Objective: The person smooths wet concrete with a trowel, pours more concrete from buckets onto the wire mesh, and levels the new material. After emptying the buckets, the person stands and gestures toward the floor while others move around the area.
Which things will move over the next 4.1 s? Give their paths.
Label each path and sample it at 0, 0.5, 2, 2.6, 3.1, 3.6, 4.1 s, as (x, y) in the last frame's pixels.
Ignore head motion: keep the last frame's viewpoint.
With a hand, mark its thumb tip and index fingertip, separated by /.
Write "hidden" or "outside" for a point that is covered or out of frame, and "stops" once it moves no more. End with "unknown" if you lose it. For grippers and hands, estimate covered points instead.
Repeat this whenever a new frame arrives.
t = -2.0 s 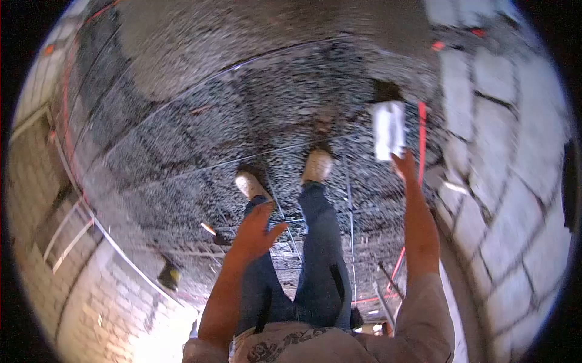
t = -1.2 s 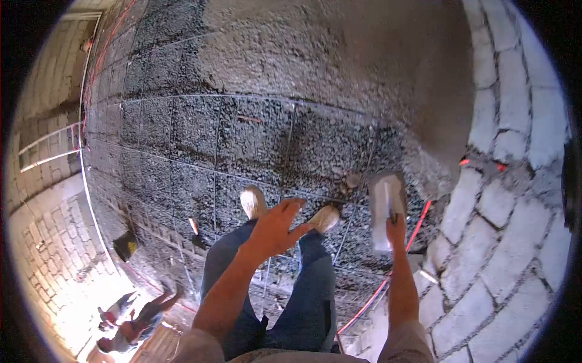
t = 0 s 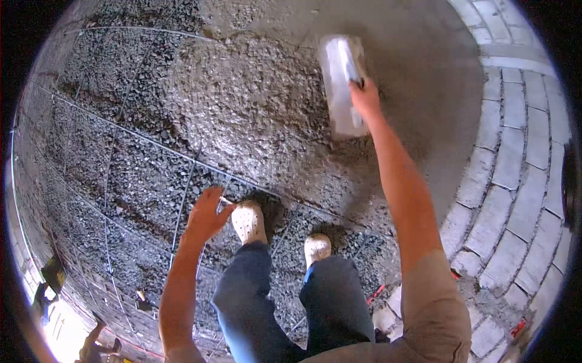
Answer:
rectangular metal trowel: (345, 87) (335, 48) (314, 67) (348, 113) (359, 101) (292, 61) (251, 109)
left hand: (231, 207)/(219, 189) (227, 217)/(216, 202) (223, 215)/(216, 206) (208, 207)/(197, 198) (214, 206)/(203, 199) (218, 203)/(208, 195) (218, 205)/(210, 196)
right hand: (350, 82)/(357, 80) (339, 38)/(346, 39) (318, 60)/(326, 53) (353, 115)/(359, 104) (364, 95)/(368, 97) (299, 48)/(304, 51) (255, 106)/(254, 92)

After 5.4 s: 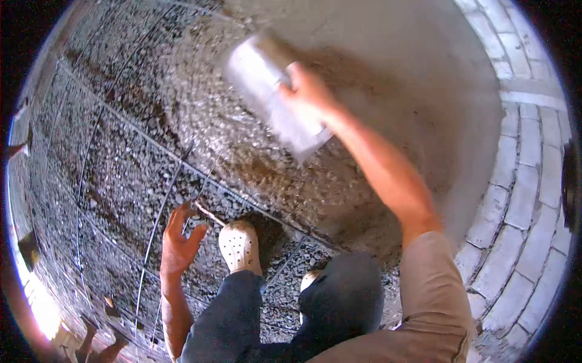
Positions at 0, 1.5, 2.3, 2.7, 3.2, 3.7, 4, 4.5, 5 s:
rectangular metal trowel: (277, 94) (377, 43) (270, 109) (270, 141) (371, 129) (297, 121) (323, 74) (366, 48) (307, 52)
left hand: (203, 228)/(193, 213) (187, 227)/(176, 214) (200, 236)/(188, 222) (203, 232)/(190, 223) (220, 253)/(203, 236) (203, 238)/(188, 226) (200, 236)/(186, 224) (186, 239)/(173, 228) (189, 240)/(173, 224)
right hand: (280, 89)/(290, 77) (381, 35)/(391, 34) (271, 105)/(277, 85) (285, 139)/(289, 119) (381, 132)/(390, 123) (311, 127)/(314, 110) (333, 70)/(342, 59) (369, 35)/(378, 39) (307, 40)/(318, 33)

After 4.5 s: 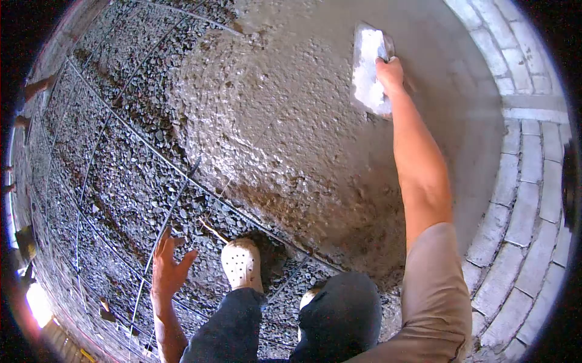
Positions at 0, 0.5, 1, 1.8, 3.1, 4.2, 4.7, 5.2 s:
rectangular metal trowel: (375, 70) (317, 73) (305, 122) (384, 73) (424, 188) (443, 188) (399, 134) (392, 137)
left hand: (190, 255)/(178, 243) (193, 256)/(177, 239) (204, 250)/(191, 238) (187, 254)/(169, 230) (223, 235)/(206, 208) (193, 248)/(180, 236) (193, 260)/(181, 252) (185, 252)/(173, 246)
right hand: (378, 58)/(387, 61) (317, 61)/(329, 54) (311, 127)/(314, 113) (390, 63)/(394, 68) (430, 186)/(439, 183) (449, 186)/(453, 183) (405, 130)/(407, 120) (402, 141)/(404, 124)

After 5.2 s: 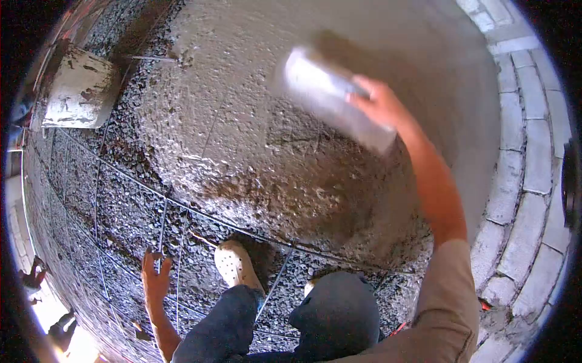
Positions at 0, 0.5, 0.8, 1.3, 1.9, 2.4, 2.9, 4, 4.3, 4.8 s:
rectangular metal trowel: (336, 100) (314, 45) (283, 68) (269, 113) (297, 28) (215, 154) (313, 72) (342, 109) (322, 156) (314, 186)
left hand: (167, 261)/(159, 258) (180, 266)/(166, 252) (183, 264)/(171, 254) (190, 265)/(173, 248) (191, 271)/(177, 255) (179, 263)/(158, 241) (189, 263)/(174, 249) (168, 259)/(153, 246) (173, 251)/(161, 242) (176, 237)/(165, 230)
right hand: (347, 100)/(349, 81) (313, 33)/(324, 25) (280, 59)/(285, 45) (274, 111)/(275, 94) (293, 18)/(298, 20) (219, 153)/(214, 139) (313, 62)/(318, 55) (345, 102)/(349, 83) (329, 158)/(332, 136) (327, 194)/(324, 171)

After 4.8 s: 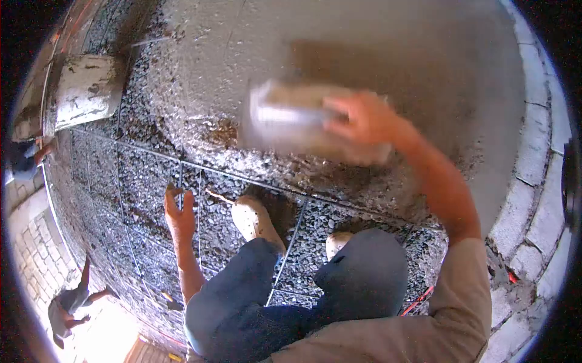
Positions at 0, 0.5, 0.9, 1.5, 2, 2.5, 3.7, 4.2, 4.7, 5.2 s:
rectangular metal trowel: (315, 122) (298, 149) (376, 115) (451, 135) (455, 208) (417, 50) (469, 178) (460, 202) (446, 192) (491, 186)
left hand: (188, 193)/(179, 188) (183, 207)/(173, 200) (175, 194)/(167, 188) (176, 158)/(166, 154) (165, 160)/(150, 152) (163, 219)/(149, 212) (152, 170)/(143, 148) (149, 188)/(143, 171) (180, 174)/(162, 160) (153, 201)/(137, 193)
right hand: (328, 129)/(324, 106) (303, 157)/(294, 137) (377, 125)/(366, 94) (450, 125)/(462, 124) (463, 203)/(474, 210) (420, 40)/(435, 37) (473, 173)/(481, 181) (464, 208)/(469, 212) (444, 198)/(451, 187) (497, 184)/(500, 185)

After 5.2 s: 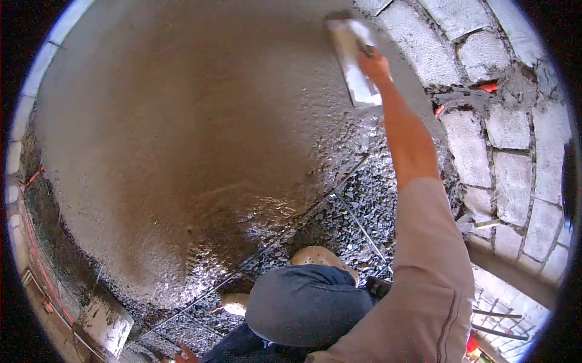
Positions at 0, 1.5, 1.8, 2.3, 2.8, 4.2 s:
rectangular metal trowel: (357, 62) (327, 39) (373, 75) (306, 113) hidden (351, 26)
left hand: (185, 346)/(177, 349) (180, 344)/(176, 348) (176, 338)/(172, 342) (168, 333)/(161, 337) unknown
right hand: (356, 54)/(364, 47) (332, 31)/(338, 27) (378, 68)/(384, 66) (309, 113)/(310, 96) unknown

